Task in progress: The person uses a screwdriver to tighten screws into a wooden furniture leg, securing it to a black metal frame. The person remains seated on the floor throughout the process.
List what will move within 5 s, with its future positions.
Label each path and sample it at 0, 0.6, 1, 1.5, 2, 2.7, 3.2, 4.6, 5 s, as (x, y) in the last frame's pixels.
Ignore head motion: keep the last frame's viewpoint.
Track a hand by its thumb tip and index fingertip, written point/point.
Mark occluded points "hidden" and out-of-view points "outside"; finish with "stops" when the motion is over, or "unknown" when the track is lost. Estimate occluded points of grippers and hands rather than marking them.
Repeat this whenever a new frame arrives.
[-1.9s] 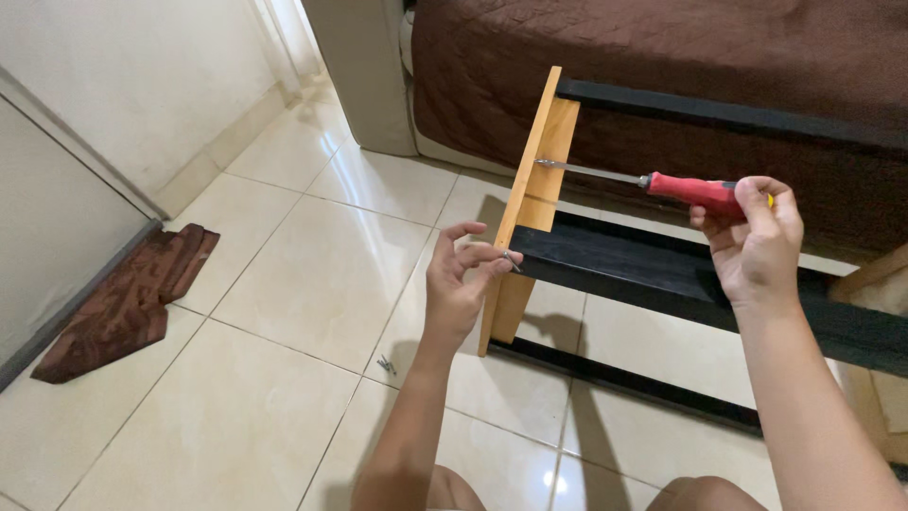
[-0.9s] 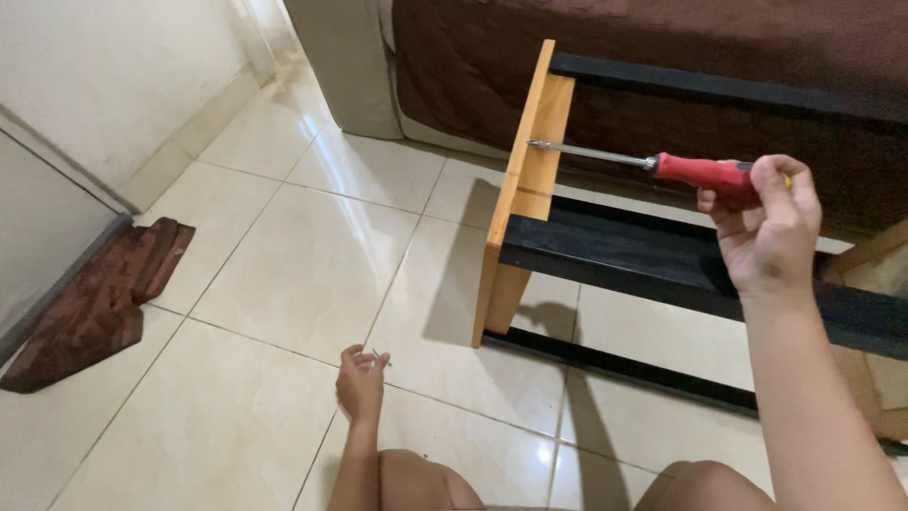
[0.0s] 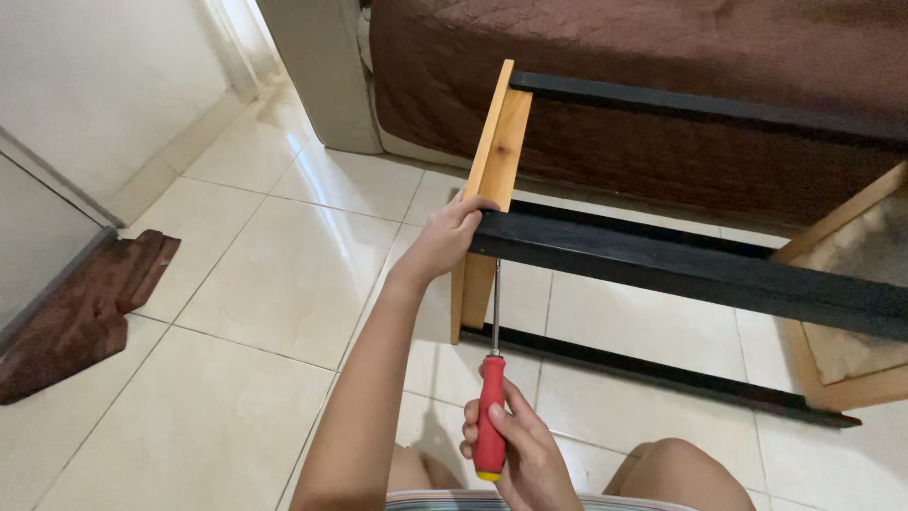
red-handled screwdriver: (494, 366) (481, 358) (479, 359) (479, 359) (478, 359) (479, 357) (492, 357) (477, 355) (479, 355)
right hand: (497, 406)/(484, 371) (480, 393)/(474, 361) (478, 395)/(472, 362) (477, 395)/(472, 362) (475, 396)/(471, 364) (484, 388)/(467, 355) (481, 394)/(508, 349) (477, 377)/(471, 354) (478, 375)/(473, 351)

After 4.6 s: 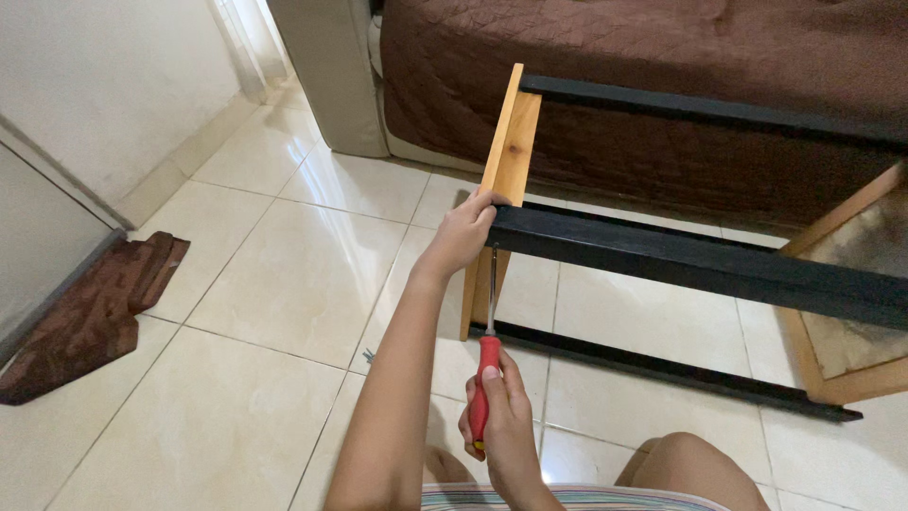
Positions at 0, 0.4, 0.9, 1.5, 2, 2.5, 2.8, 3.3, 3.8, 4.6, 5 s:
red-handled screwdriver: (491, 348) (493, 348) (492, 348) (487, 346) (476, 343) (482, 346) (485, 345) (481, 347) (468, 340) (465, 339) (457, 336)
left hand: (489, 210)/(502, 208) (490, 208)/(504, 204) (490, 208)/(504, 205) (490, 209)/(504, 205) (489, 213)/(502, 208) (491, 212)/(505, 207) (474, 249)/(464, 211) (490, 446)/(485, 408) (472, 413)/(442, 392) (466, 396)/(440, 388) (426, 381)/(428, 388)
right hand: (492, 368)/(485, 348) (493, 366)/(486, 345) (493, 367)/(485, 345) (499, 360)/(469, 344) (488, 349)/(460, 358) (477, 344)/(485, 361) (476, 343)/(483, 358) (481, 340)/(490, 361) (478, 367)/(449, 354) (465, 351)/(448, 349) (461, 362)/(445, 350)

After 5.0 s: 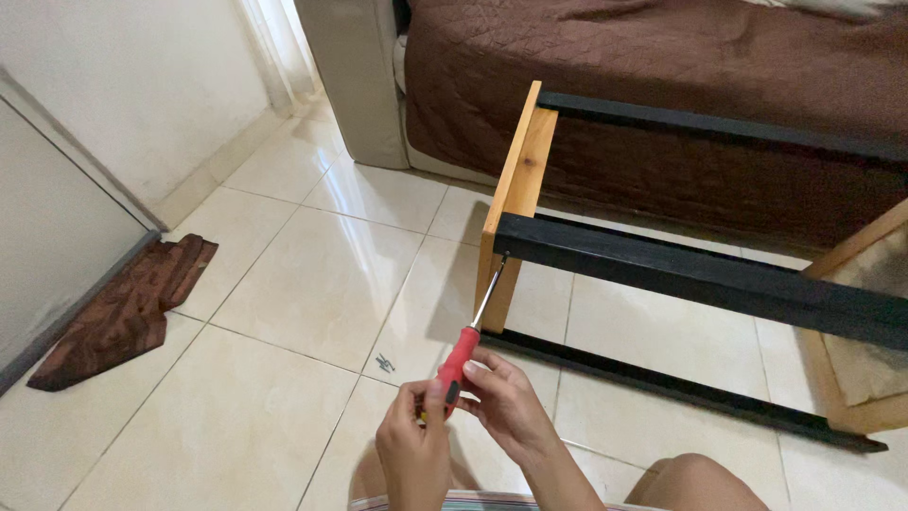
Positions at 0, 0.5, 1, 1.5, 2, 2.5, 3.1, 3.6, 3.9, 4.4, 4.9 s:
left hand: (435, 381)/(437, 389) (454, 393)/(445, 390) (469, 409)/(446, 379) (436, 383)/(440, 404) (471, 414)/(442, 388) (438, 388)/(436, 395) (476, 406)/(446, 395) (445, 393)/(431, 383) (470, 415)/(448, 390) (432, 389)/(443, 410) (467, 416)/(452, 386)
right hand: (470, 364)/(455, 352) (475, 360)/(455, 347) (465, 360)/(466, 347) (472, 360)/(461, 334) (477, 358)/(469, 337) (469, 369)/(462, 342) (480, 348)/(468, 346) (472, 365)/(461, 350) (470, 364)/(468, 353) (469, 369)/(452, 351) (465, 368)/(468, 357)

